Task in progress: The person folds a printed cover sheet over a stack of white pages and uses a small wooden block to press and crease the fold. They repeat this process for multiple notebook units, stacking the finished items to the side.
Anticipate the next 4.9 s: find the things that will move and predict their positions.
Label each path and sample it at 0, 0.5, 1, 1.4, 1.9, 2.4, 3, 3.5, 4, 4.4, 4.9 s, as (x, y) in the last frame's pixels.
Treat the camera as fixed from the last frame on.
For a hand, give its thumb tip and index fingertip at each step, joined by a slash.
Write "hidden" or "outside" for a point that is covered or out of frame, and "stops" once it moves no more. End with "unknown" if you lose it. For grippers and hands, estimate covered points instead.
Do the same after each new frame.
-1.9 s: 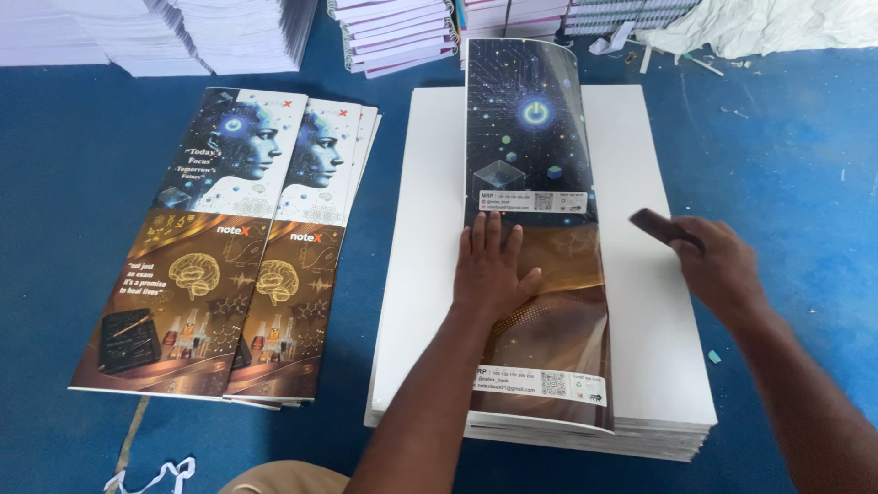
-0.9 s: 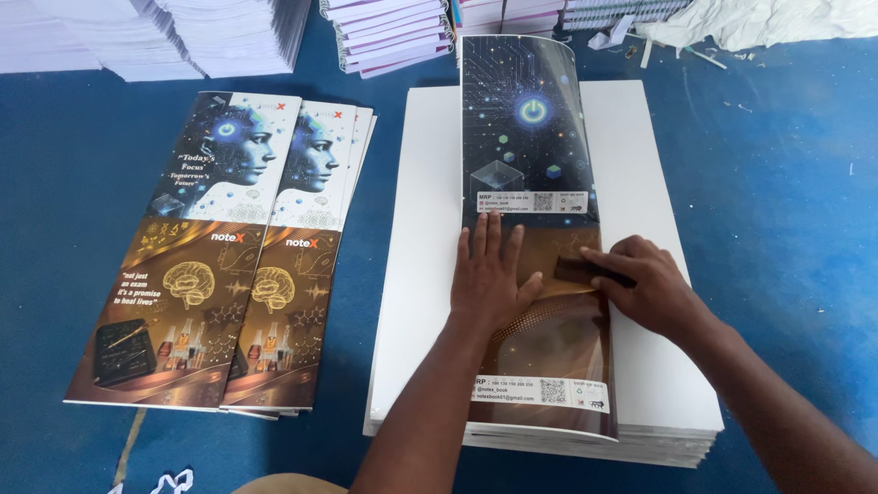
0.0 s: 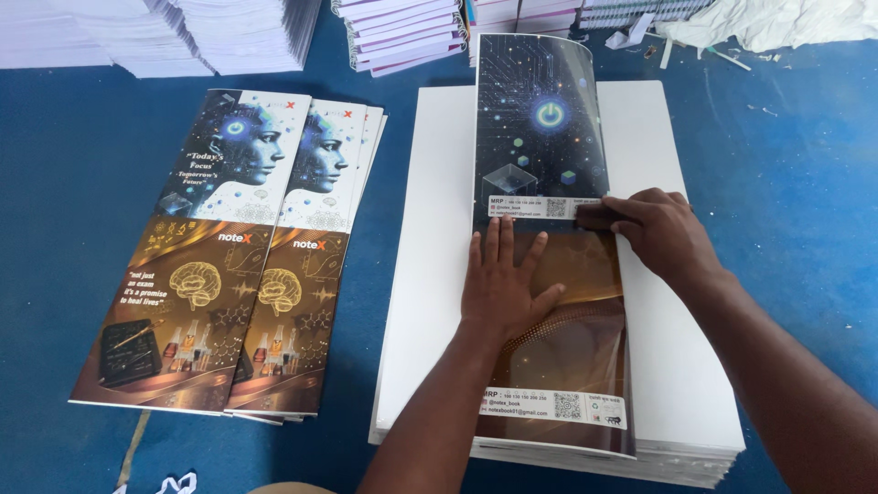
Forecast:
folded printed notebook cover: (551, 240) (550, 240) (550, 239) (550, 240) (549, 235) (546, 231) stops
small wooden block: (608, 217) (606, 214) (609, 213) (606, 189) (607, 167) (606, 152) (602, 130) (600, 116) (605, 100) (609, 92) (602, 107)
right hand: (615, 224)/(606, 198) (614, 223)/(607, 200) (616, 221)/(611, 197) (612, 200)/(612, 175) (612, 177)/(615, 151) (610, 164)/(612, 140) (606, 141)/(607, 118) (607, 125)/(607, 107) (608, 111)/(615, 91) (612, 102)/(622, 83) (607, 117)/(615, 97)

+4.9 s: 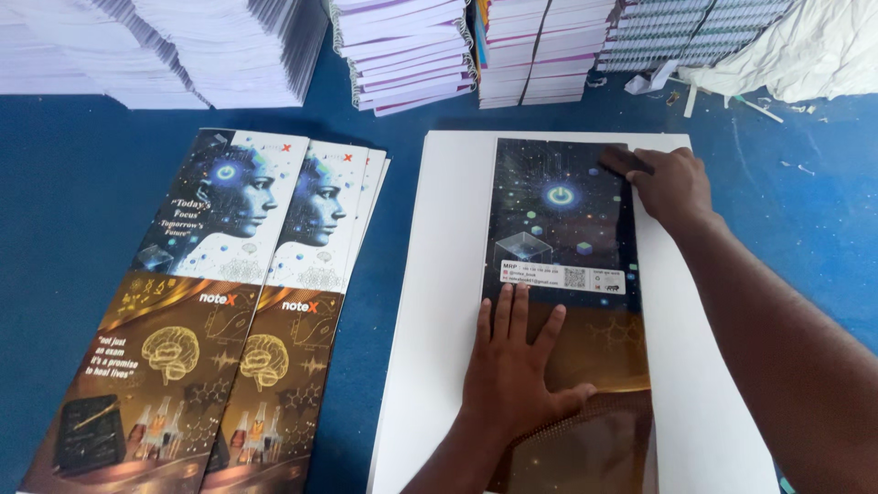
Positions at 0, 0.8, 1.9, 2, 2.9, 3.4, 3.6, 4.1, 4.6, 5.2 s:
folded printed notebook cover: (565, 307) (565, 317) (572, 327) (573, 326) (575, 335) (573, 336) (572, 338) (573, 338) (564, 330) (561, 328)
small wooden block: (626, 163) (619, 206) (622, 274) (624, 281) (631, 335) (635, 368) (636, 381) (638, 411) stops
left hand: (594, 389)/(558, 305) (577, 365)/(557, 304) (576, 360)/(546, 302) (576, 361)/(548, 303) (571, 362)/(549, 308) (571, 362)/(548, 309) (570, 363)/(549, 308) (569, 363)/(548, 308) (566, 359)/(540, 307) (576, 364)/(535, 306)
right hand: (631, 174)/(641, 152) (626, 218)/(628, 191) (629, 288)/(625, 256) (630, 293)/(626, 261) (638, 347)/(631, 314) (642, 379)/(631, 347) (644, 393)/(631, 359) (649, 420)/(628, 387) (652, 419)/(642, 384) (648, 419)/(632, 386)

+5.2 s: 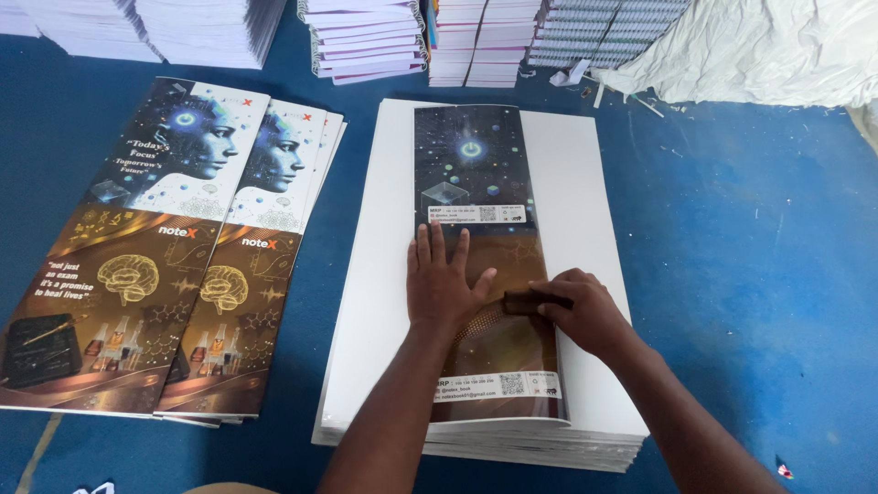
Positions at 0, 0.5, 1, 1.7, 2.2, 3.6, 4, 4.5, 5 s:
small wooden block: (536, 302) (551, 328) (562, 354) (584, 385) (593, 395) (753, 299) (748, 313) (730, 310) (730, 310)
right hand: (543, 309)/(533, 287) (545, 333)/(530, 309) (551, 357)/(528, 337) (564, 386)/(539, 371) (567, 400)/(548, 389) (631, 313)/(625, 298) (666, 307)/(669, 299) (656, 308)/(660, 299) (593, 287)/(599, 278)

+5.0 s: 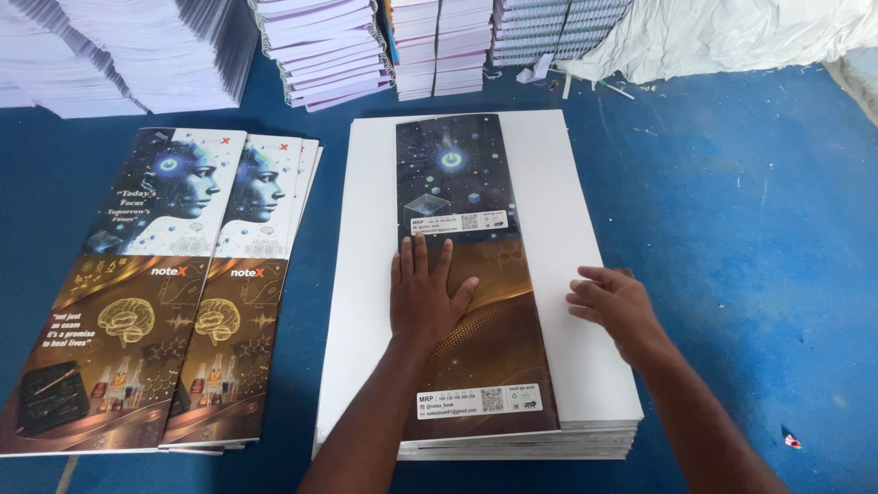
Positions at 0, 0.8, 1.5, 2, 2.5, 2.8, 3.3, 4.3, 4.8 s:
folded printed notebook cover: (464, 255) (465, 255) (466, 253) (464, 257) (449, 259) (418, 256) (381, 259) (303, 258) (224, 259)
left hand: (474, 280)/(446, 239) (476, 280)/(445, 239) (496, 264)/(459, 245) (533, 258)/(460, 219) (498, 245)/(452, 208) (453, 237)/(424, 215) (383, 229)/(379, 205) (267, 243)/(280, 216) (182, 246)/(186, 221)
right hand: (577, 283)/(585, 273) (537, 292)/(544, 280) (523, 293)/(521, 271) (534, 299)/(503, 261) (512, 313)/(512, 284) (505, 319)/(508, 295) (505, 320)/(507, 298) (504, 322)/(503, 303) (502, 320)/(502, 304)

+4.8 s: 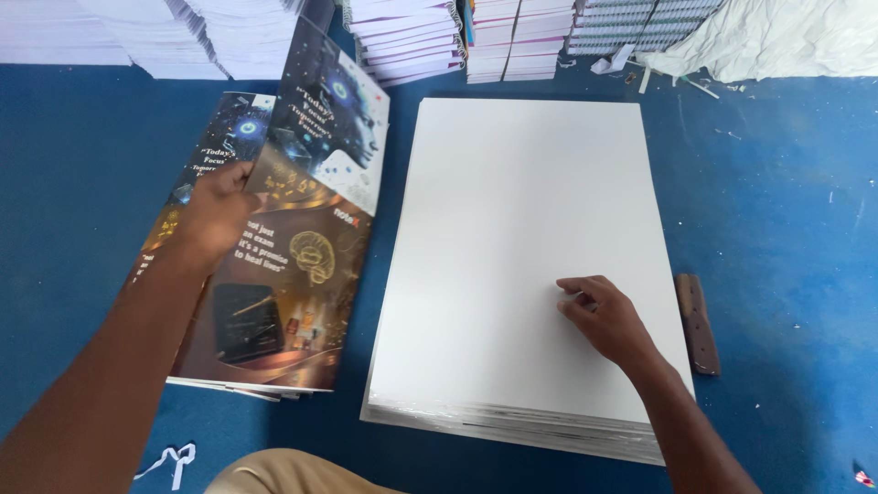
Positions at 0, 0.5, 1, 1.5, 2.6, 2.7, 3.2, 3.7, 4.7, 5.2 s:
folded printed notebook cover: (305, 213) (254, 216) (244, 220) (242, 224) (285, 219) (294, 221) (308, 225) stops
left hand: (268, 197)/(272, 175) (208, 203)/(231, 192) (202, 238)/(194, 203) (201, 250)/(199, 217) (285, 223)/(282, 222) (307, 231)/(308, 233) (392, 266)/(390, 262) (428, 293)/(400, 260) (430, 291)/(390, 260) (426, 287)/(393, 258)
right hand: (562, 304)/(561, 288) (562, 305)/(561, 289) (563, 304)/(560, 287) (564, 306)/(563, 291) (572, 296)/(566, 289) (571, 294)/(565, 289) (577, 293)/(572, 297) (576, 305)/(580, 293) (613, 302)/(687, 286) (624, 299)/(689, 280)

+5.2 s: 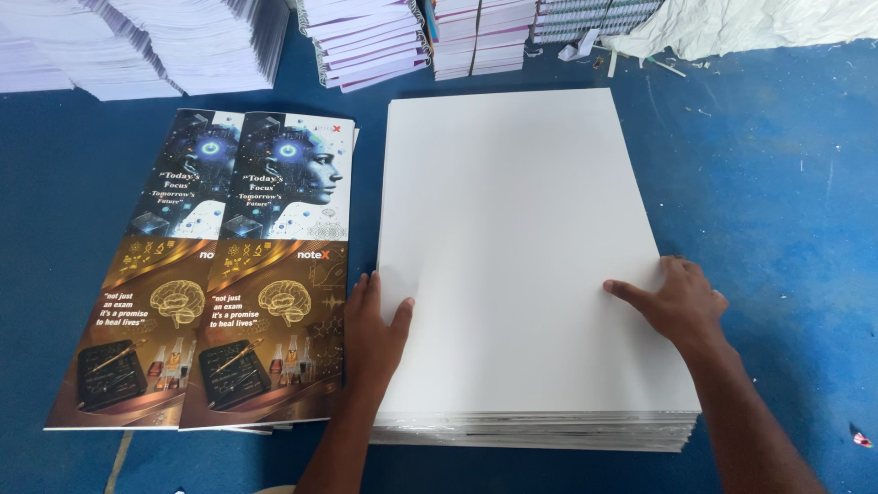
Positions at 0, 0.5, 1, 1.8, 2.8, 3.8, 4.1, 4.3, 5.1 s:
large white sheet: (516, 240) (516, 240) (516, 240) (519, 238) (514, 238) (515, 239) (517, 239) (517, 239) (544, 239)
left hand: (409, 300)/(372, 273) (396, 297)/(380, 277) (391, 300)/(371, 284) (395, 291)/(379, 276) (369, 286)/(367, 285) (389, 291)/(388, 286) (391, 295)/(384, 283) (395, 298)/(379, 269) (408, 293)/(395, 268)
right hand: (605, 292)/(665, 267) (605, 292)/(662, 265) (621, 285)/(665, 273) (622, 284)/(669, 272) (634, 280)/(665, 266) (637, 273)/(663, 270) (642, 274)/(665, 267) (645, 271)/(663, 267) (686, 263)/(692, 248)

